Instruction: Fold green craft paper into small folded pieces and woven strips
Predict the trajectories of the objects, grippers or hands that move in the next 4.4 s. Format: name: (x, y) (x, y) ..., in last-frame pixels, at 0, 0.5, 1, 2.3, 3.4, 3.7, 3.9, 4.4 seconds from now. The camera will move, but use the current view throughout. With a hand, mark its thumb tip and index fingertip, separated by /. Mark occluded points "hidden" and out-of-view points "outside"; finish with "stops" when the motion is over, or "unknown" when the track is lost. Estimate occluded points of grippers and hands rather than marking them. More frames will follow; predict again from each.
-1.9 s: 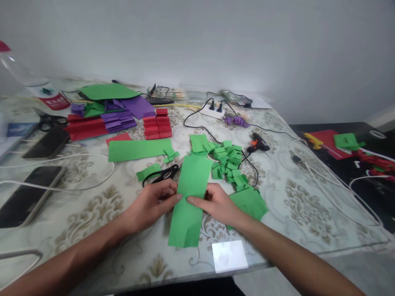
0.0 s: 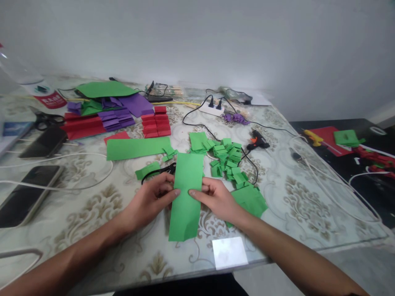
long green paper strip: (186, 197) (188, 199) (184, 214) (172, 211) (160, 231) (158, 238) stops
left hand: (180, 189)/(177, 190) (180, 187)/(177, 190) (184, 196)/(180, 200) (185, 209)/(179, 207) (185, 194)/(178, 207) (186, 195)/(179, 207) (185, 194)/(178, 207) (184, 193)/(175, 208)
right hand: (188, 193)/(188, 191) (187, 191)/(193, 193) (182, 207)/(188, 194) (194, 178)/(197, 185) (189, 194)/(192, 182) (186, 200)/(188, 190) (183, 206)/(185, 194) (185, 205)/(185, 193)

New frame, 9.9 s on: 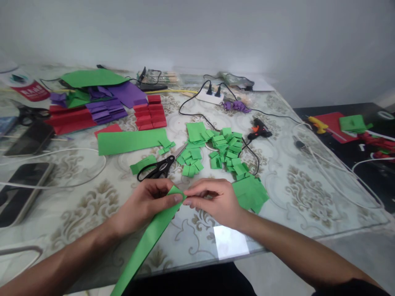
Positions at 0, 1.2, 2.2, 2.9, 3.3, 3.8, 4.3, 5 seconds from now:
long green paper strip: (149, 238) (149, 238) (151, 239) (153, 238) (159, 231) (172, 203) (180, 167) (191, 220)
left hand: (184, 196)/(175, 206) (184, 197)/(176, 205) (181, 190)/(173, 203) (182, 189)/(179, 200) (184, 190)/(178, 202) (181, 187)/(173, 195) (161, 166)/(156, 175) (179, 189)/(176, 190)
right hand: (181, 204)/(183, 196) (182, 205)/(183, 198) (182, 199)/(188, 200) (182, 198)/(189, 199) (187, 186)/(194, 191) (202, 167)/(206, 175) (213, 156)/(219, 158) (175, 208)/(186, 211)

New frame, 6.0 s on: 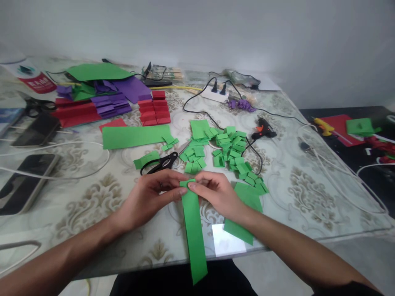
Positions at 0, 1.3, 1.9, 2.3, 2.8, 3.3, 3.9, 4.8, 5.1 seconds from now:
long green paper strip: (193, 228) (199, 231) (201, 231) (201, 231) (201, 231) (200, 230) (203, 229) stops
left hand: (186, 190)/(189, 180) (186, 195)/(186, 187) (185, 196)/(187, 188) (184, 196)/(188, 187) (184, 197)/(187, 188) (185, 199)/(187, 189) (186, 199)/(187, 189) (185, 186)/(181, 195) (183, 187)/(177, 199)
right hand: (186, 184)/(191, 191) (185, 189)/(189, 194) (185, 191)/(188, 196) (185, 190)/(188, 197) (186, 192)/(188, 196) (186, 192)/(189, 198) (186, 190)/(192, 198) (183, 187)/(195, 197) (181, 188)/(197, 197)

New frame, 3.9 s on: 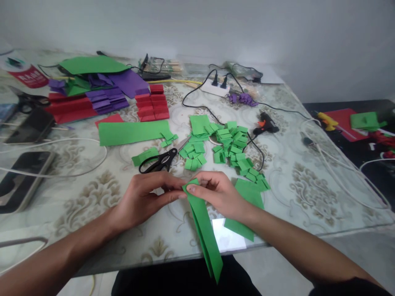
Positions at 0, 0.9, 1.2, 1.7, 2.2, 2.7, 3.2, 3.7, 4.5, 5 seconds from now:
long green paper strip: (203, 227) (204, 228) (203, 230) (204, 224) (205, 217) (205, 212) (207, 210) (209, 210) (206, 215) (196, 202)
left hand: (185, 196)/(186, 187) (184, 183)/(180, 192) (182, 185)/(176, 196) (181, 182)/(175, 195) (178, 179)/(174, 193) (177, 177)/(172, 190) (176, 177)/(172, 190) (176, 178)/(174, 189) (186, 180)/(179, 193) (172, 166)/(164, 181)
right hand: (185, 187)/(192, 195) (182, 185)/(195, 194) (180, 186)/(197, 195) (186, 177)/(189, 188) (186, 181)/(183, 193) (188, 172)/(178, 192) (186, 179)/(178, 192) (189, 175)/(180, 190) (181, 187)/(178, 208) (183, 186)/(175, 202)

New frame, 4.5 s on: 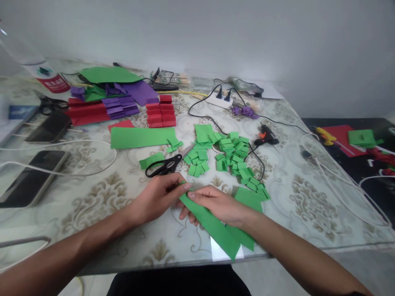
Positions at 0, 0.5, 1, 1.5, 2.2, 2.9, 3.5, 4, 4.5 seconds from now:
long green paper strip: (208, 220) (199, 207) (184, 192) (168, 181) (192, 215) (195, 224) (197, 223) (195, 232) (186, 213)
left hand: (190, 185)/(182, 198) (178, 171)/(170, 185) (166, 159)/(158, 172) (149, 147)/(142, 156) (189, 189)/(176, 193) (171, 164)/(166, 174) (182, 186)/(176, 192) (189, 193)/(182, 200) (165, 154)/(167, 161)
right hand: (186, 191)/(182, 212) (188, 191)/(179, 206) (191, 190)/(181, 210) (192, 195)/(182, 216) (183, 195)/(179, 216) (182, 201)/(180, 219) (180, 203)/(179, 222) (180, 201)/(203, 211) (183, 201)/(204, 213)

